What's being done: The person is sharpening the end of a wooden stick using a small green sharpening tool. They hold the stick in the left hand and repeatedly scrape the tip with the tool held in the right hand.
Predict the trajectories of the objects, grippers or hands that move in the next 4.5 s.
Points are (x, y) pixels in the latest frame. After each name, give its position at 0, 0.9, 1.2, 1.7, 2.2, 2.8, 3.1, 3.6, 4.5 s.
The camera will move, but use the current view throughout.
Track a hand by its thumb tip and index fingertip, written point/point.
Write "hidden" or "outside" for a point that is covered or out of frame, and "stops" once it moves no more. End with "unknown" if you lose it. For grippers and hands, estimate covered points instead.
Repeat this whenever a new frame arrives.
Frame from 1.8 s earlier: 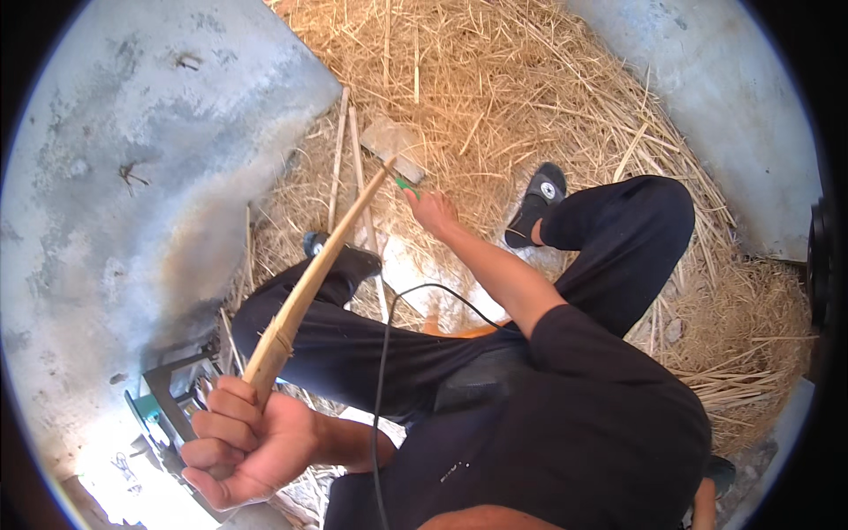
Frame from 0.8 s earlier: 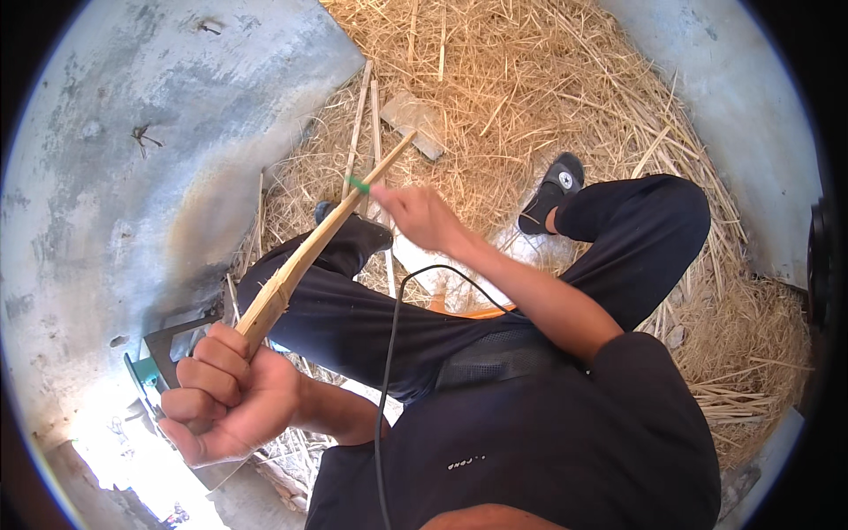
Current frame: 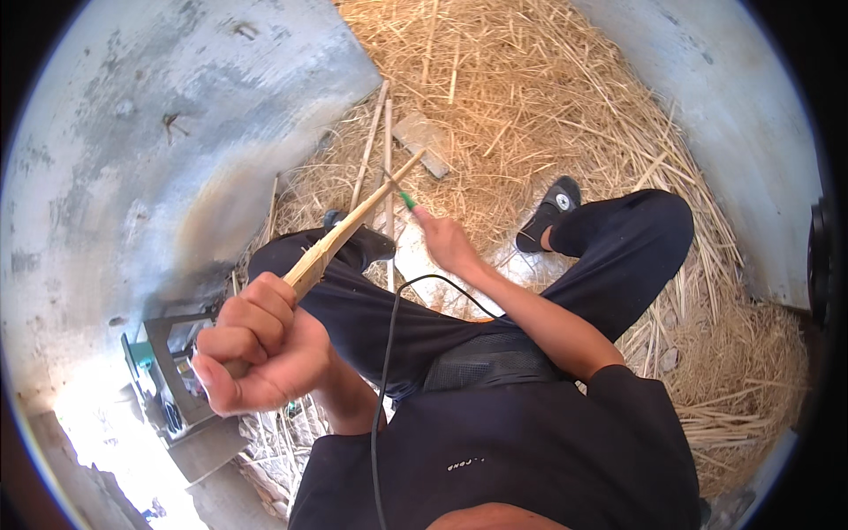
small knife with green handle: (407, 200) (386, 220) (391, 220) (405, 194) (362, 230) (384, 215) (369, 231) (412, 202) (402, 208)
left hand: (195, 364)/(251, 358) (190, 358)/(243, 360) (182, 359)/(239, 354) (178, 351)/(230, 357) (173, 345)/(228, 351) (202, 364)/(253, 363) (163, 345)/(216, 354) (191, 362)/(246, 360) (199, 368)/(256, 364)
right hand: (413, 213)/(427, 238) (406, 228)/(408, 244) (403, 230)/(406, 247) (410, 206)/(420, 231) (385, 237)/(399, 256) (402, 226)/(417, 250) (391, 245)/(403, 257) (422, 213)/(427, 248) (414, 219)/(416, 238)

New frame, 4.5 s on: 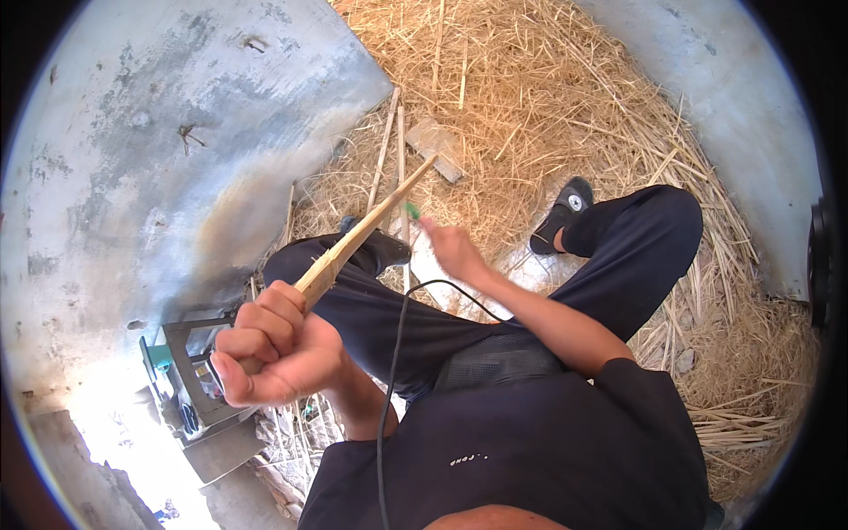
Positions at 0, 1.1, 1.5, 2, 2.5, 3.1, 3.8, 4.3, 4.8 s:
long bamboo stick: (355, 237) (355, 235) (378, 235) (370, 237) (375, 238) (392, 236) (376, 239) (408, 238) (363, 244)
small knife with green handle: (413, 212) (406, 223) (394, 237) (417, 215) (394, 236) (399, 212) (421, 216) (410, 210) (431, 205)
left hand: (213, 359)/(267, 357) (212, 356)/(263, 351) (250, 375)/(294, 360) (230, 363)/(281, 354) (227, 355)/(277, 351) (237, 355)/(295, 349) (232, 355)/(283, 352) (277, 374)/(322, 358) (235, 356)/(311, 334)
right hand: (424, 223)/(428, 242) (418, 239)/(430, 259) (420, 246)/(433, 265) (426, 227)/(440, 251) (424, 232)/(442, 257) (433, 214)/(444, 250) (432, 229)/(448, 260) (431, 221)/(443, 254) (441, 218)/(453, 248)

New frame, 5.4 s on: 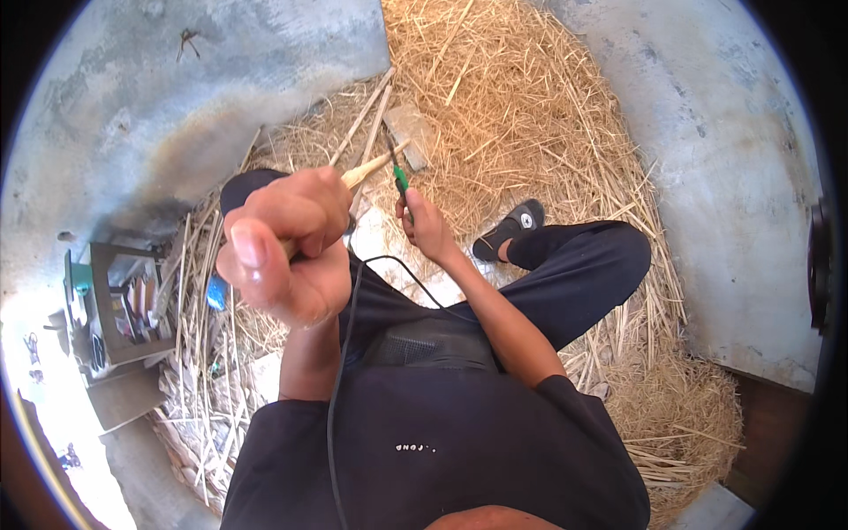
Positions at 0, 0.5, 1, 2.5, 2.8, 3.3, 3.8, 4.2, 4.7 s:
long bamboo stick: (363, 171) (349, 175) (332, 179) (298, 182) (305, 185) (315, 181) (335, 176) (330, 130) (384, 143)
small knife with green handle: (399, 176) (400, 184) (405, 178) (365, 185) (374, 177) (387, 173) (409, 159) (423, 162) (406, 155)
left hand: (222, 240)/(311, 247) (214, 264)/(289, 272) (320, 282)/(348, 285) (165, 261)/(228, 269) (162, 272)/(227, 276) (171, 271)/(237, 275) (185, 282)/(247, 291) (142, 204)/(208, 227) (209, 211)/(261, 242)
right hand: (419, 193)/(412, 220) (407, 193)/(410, 223) (411, 195)/(416, 223) (379, 195)/(387, 218) (382, 188)/(388, 214) (393, 179)/(400, 217) (414, 164)/(421, 197) (427, 163)/(427, 195) (414, 167)/(418, 205)

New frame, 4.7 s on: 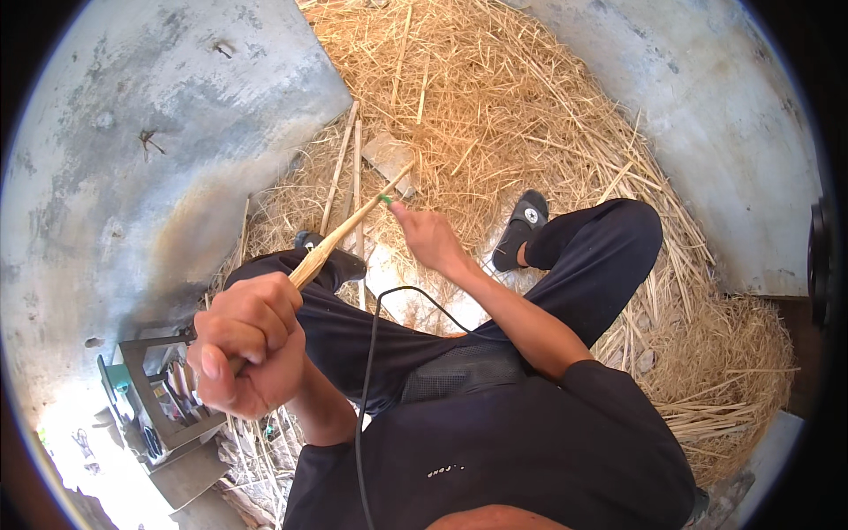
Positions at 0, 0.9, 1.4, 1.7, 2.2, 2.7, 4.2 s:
long bamboo stick: (339, 235) (311, 240) (324, 247) (313, 255) (308, 260) (295, 268) (277, 235)
small knife with green handle: (387, 199) (387, 210) (368, 226) (379, 214) (396, 200) (391, 198) (404, 175)
left hand: (205, 358)/(260, 360) (182, 343)/(241, 350) (216, 365)/(268, 364) (213, 367)/(265, 366) (217, 373)/(271, 371) (198, 357)/(254, 363) (163, 336)/(214, 342)
right hand: (398, 209)/(413, 243) (393, 220)/(404, 247) (390, 227)/(404, 256) (390, 224)/(412, 253) (402, 207)/(419, 236) (400, 207)/(417, 228) (407, 182)/(419, 201)

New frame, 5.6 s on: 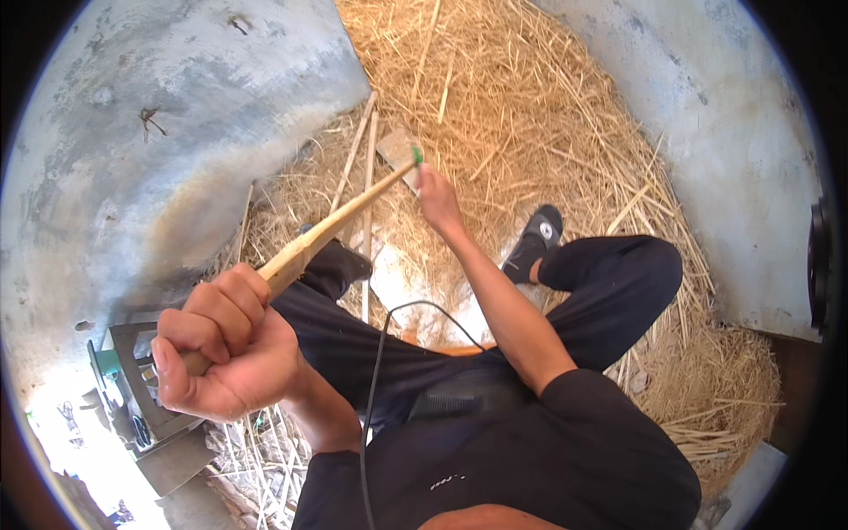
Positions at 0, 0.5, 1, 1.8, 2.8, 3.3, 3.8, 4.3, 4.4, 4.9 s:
long bamboo stick: (331, 225) (380, 268) (376, 261) (384, 278) (357, 269) (367, 271) (390, 278) (389, 285) (383, 285) (404, 277)
small knife with green handle: (416, 156) (403, 245) (389, 247) (426, 220) (407, 230) (390, 241) (417, 218) (407, 228) stops
left hand: (155, 349)/(216, 357) (244, 409)/(294, 389) (232, 404)/(285, 388) (263, 423)/(312, 397) (206, 401)/(274, 388) (224, 405)/(289, 388) (274, 429)/(323, 404) (281, 434)/(324, 404) (267, 427)/(312, 402) (285, 432)/(326, 406)
right hand: (426, 173)/(422, 195) (418, 245)/(434, 272) (410, 254)/(422, 280) (426, 238)/(432, 265) (415, 245)/(428, 277) (416, 239)/(426, 271) (426, 229)/(445, 270) (425, 236)/(439, 266) (424, 238)/(439, 269) (427, 229)/(442, 267)

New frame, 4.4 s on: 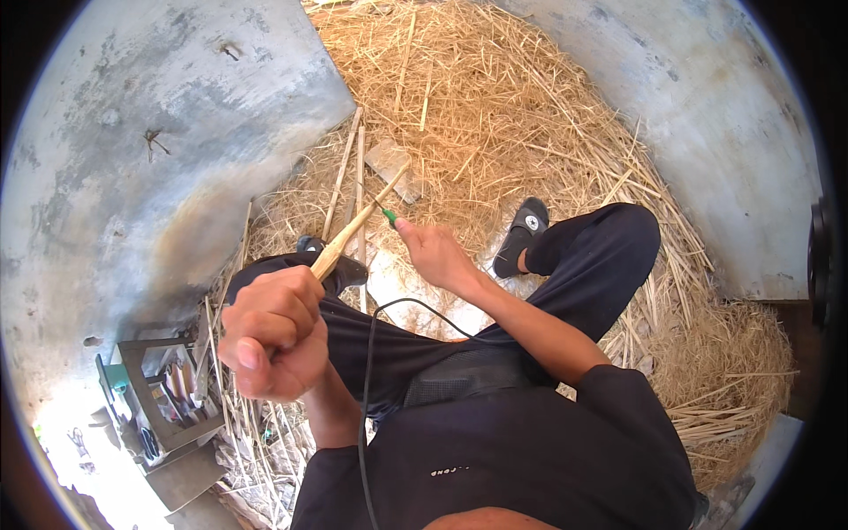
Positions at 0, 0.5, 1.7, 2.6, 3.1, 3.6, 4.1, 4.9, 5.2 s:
long bamboo stick: (347, 233) (362, 225) (352, 229) (362, 233) (351, 231) (337, 211) (347, 220) (332, 233) (349, 226)
small knife with green handle: (390, 215) (393, 219) (377, 214) (395, 196) (397, 193) (388, 193) (370, 226) (374, 217) (371, 229)
left hand: (246, 349)/(292, 346) (260, 349)/(303, 347) (240, 337)/(288, 338) (269, 355)/(314, 347) (239, 339)/(281, 340) (214, 331)/(261, 332) (235, 346)/(281, 341) (205, 330)/(252, 332) (211, 334)/(262, 333)
right hand: (404, 227)/(422, 257) (408, 220)/(426, 256) (395, 222)/(406, 246) (398, 215)/(407, 226) (407, 210)/(416, 225) (401, 199)/(403, 219) (385, 229)/(400, 262) (382, 227)/(399, 259) (379, 234)/(391, 260)

